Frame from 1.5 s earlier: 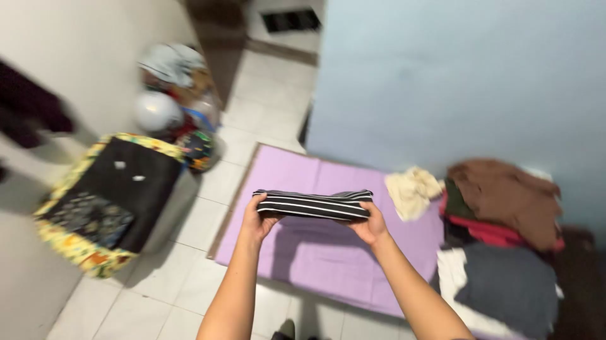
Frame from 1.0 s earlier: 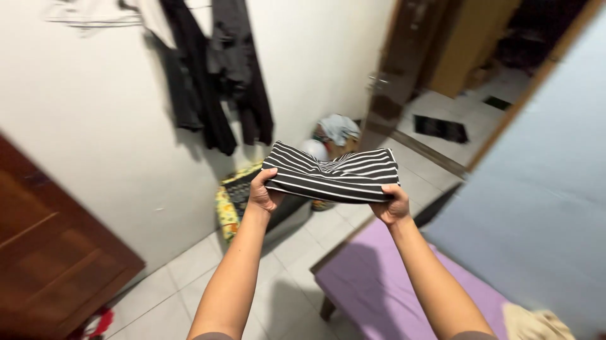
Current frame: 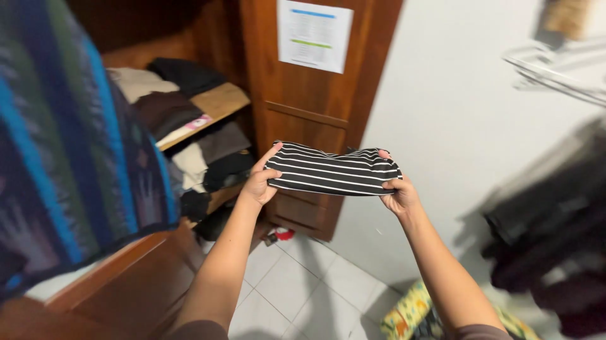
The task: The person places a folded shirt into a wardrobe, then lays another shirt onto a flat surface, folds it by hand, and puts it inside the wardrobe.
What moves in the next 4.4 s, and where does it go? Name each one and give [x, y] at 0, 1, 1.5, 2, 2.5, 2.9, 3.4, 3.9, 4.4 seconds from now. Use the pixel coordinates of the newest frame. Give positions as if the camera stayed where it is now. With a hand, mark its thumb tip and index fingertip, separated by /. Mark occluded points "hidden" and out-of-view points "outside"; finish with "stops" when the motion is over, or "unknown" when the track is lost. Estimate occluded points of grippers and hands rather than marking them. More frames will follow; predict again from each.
black and white striped shirt: [331, 172] [178, 66] [160, 102] [159, 100] [163, 102] [159, 107] stops
left hand: [279, 175]/[283, 144] [131, 88]/[111, 63] [130, 123]/[108, 115] [105, 115]/[98, 108] [140, 98]/[121, 90] [146, 110]/[123, 110] [137, 99]/[126, 99] [157, 108]/[131, 108] [162, 120]/[140, 122]
right hand: [386, 187]/[379, 153] [225, 66]/[209, 41] [194, 97]/[183, 88] [189, 94]/[173, 76] [181, 97]/[175, 81] [166, 108]/[161, 97] [172, 98]/[170, 86] [169, 110]/[163, 99] [188, 116]/[183, 102]

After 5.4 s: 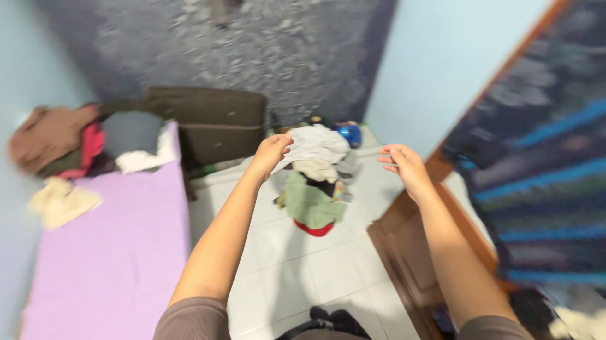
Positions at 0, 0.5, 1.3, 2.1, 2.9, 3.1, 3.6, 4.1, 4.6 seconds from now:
dark gray long-sleeved shirt: [132, 133] [132, 133] [132, 133] [132, 133] [124, 123] [122, 117] [102, 135] [72, 161] [80, 159]
left hand: [288, 136]/[291, 139] [193, 129]/[199, 133] [93, 124]/[104, 132] [106, 139]/[113, 146] [114, 134]/[123, 147] [97, 113]/[109, 123] [65, 134]/[56, 122] [5, 199]/[13, 192] [15, 184]/[20, 206]
right hand: [394, 148]/[385, 149] [292, 103]/[286, 106] [175, 75]/[172, 81] [137, 105]/[136, 110] [128, 116]/[120, 117] [127, 123]/[125, 122] [93, 120]/[52, 107] [27, 120]/[16, 113] [18, 124]/[11, 125]

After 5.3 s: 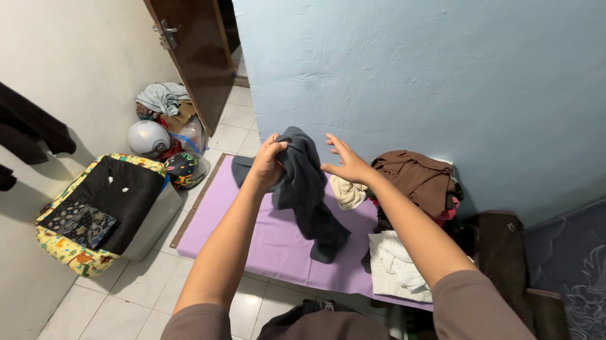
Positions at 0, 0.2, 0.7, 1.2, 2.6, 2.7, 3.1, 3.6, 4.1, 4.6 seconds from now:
dark gray long-sleeved shirt: [303, 189] [305, 195] [310, 205] [313, 202] [294, 222] [294, 222] [294, 226] [288, 233] [289, 215] [288, 230]
left hand: [284, 145]/[282, 143] [278, 159]/[271, 157] [272, 168]/[266, 151] [293, 172]/[291, 165] [289, 206]/[284, 203] [290, 212]/[282, 200] [289, 206]/[294, 200] [274, 172]/[280, 177] [252, 162]/[255, 160] [283, 179]/[282, 177]
right hand: [323, 167]/[329, 136] [316, 160]/[307, 155] [315, 135]/[313, 132] [331, 133]/[333, 128] [298, 152]/[303, 144] [305, 148]/[309, 142] [301, 163]/[306, 145] [301, 186]/[305, 183] [304, 182]/[309, 184] [283, 184]/[291, 177]

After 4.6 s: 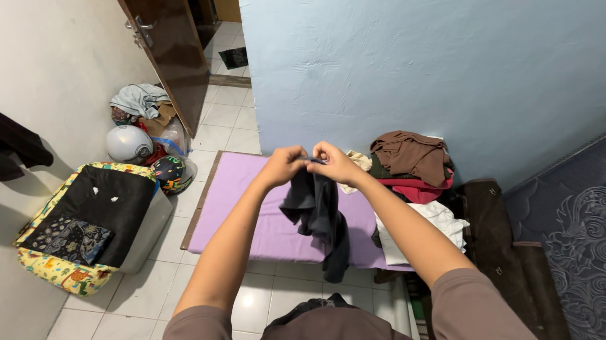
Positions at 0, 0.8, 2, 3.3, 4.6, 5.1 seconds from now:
dark gray long-sleeved shirt: [317, 210] [302, 201] [270, 205] [269, 227] [265, 207] [280, 94]
left hand: [307, 162]/[305, 161] [277, 162]/[268, 151] [262, 139]/[269, 138] [169, 159]/[166, 155] [121, 113]/[147, 116] outside
right hand: [309, 166]/[314, 159] [339, 156]/[338, 150] [294, 218]/[299, 211] [385, 204]/[377, 198] [417, 156]/[400, 150] [455, 36]/[435, 35]

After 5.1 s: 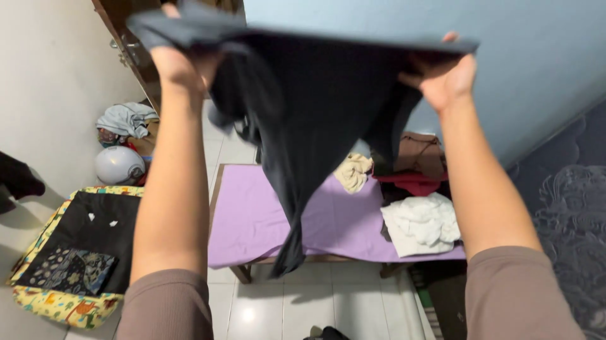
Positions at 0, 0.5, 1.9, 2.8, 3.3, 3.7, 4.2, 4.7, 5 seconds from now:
dark gray long-sleeved shirt: [308, 104] [299, 70] [299, 166] [306, 205] [307, 213] stops
right hand: [461, 43]/[444, 43] [470, 39]/[451, 40] [400, 153]/[392, 155] [387, 251]/[377, 239] [392, 257]/[386, 251] [381, 268]/[375, 262] [354, 271]/[354, 266] [270, 319]/[273, 306] [265, 309]/[263, 302]

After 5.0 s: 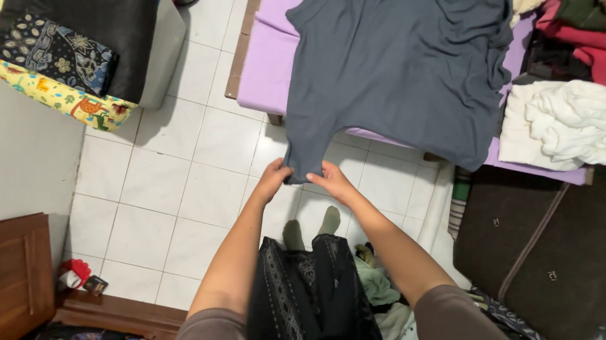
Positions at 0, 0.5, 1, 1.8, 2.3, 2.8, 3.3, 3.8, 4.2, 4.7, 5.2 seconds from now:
dark gray long-sleeved shirt: [393, 68] [389, 67] [408, 70] [412, 54] [398, 57] [403, 55] [408, 49] [408, 35] [411, 27] [408, 31] [407, 26]
left hand: [289, 170]/[293, 165] [283, 173]/[291, 147] [315, 152]/[325, 145] outside [320, 95]/[302, 85] [317, 81]/[307, 82] [321, 54]/[321, 49] [319, 26]/[319, 17] outside [316, 59]/[296, 15] [297, 34]/[290, 27]
right hand: [308, 177]/[305, 167] [304, 192]/[299, 179] [341, 146]/[332, 121] [415, 53]/[413, 40] [437, 166]/[438, 154] [419, 160]/[428, 144] [404, 140]/[403, 135] [453, 140]/[453, 132] [500, 110]/[495, 101] [460, 112]/[464, 97] [479, 98]/[474, 92]

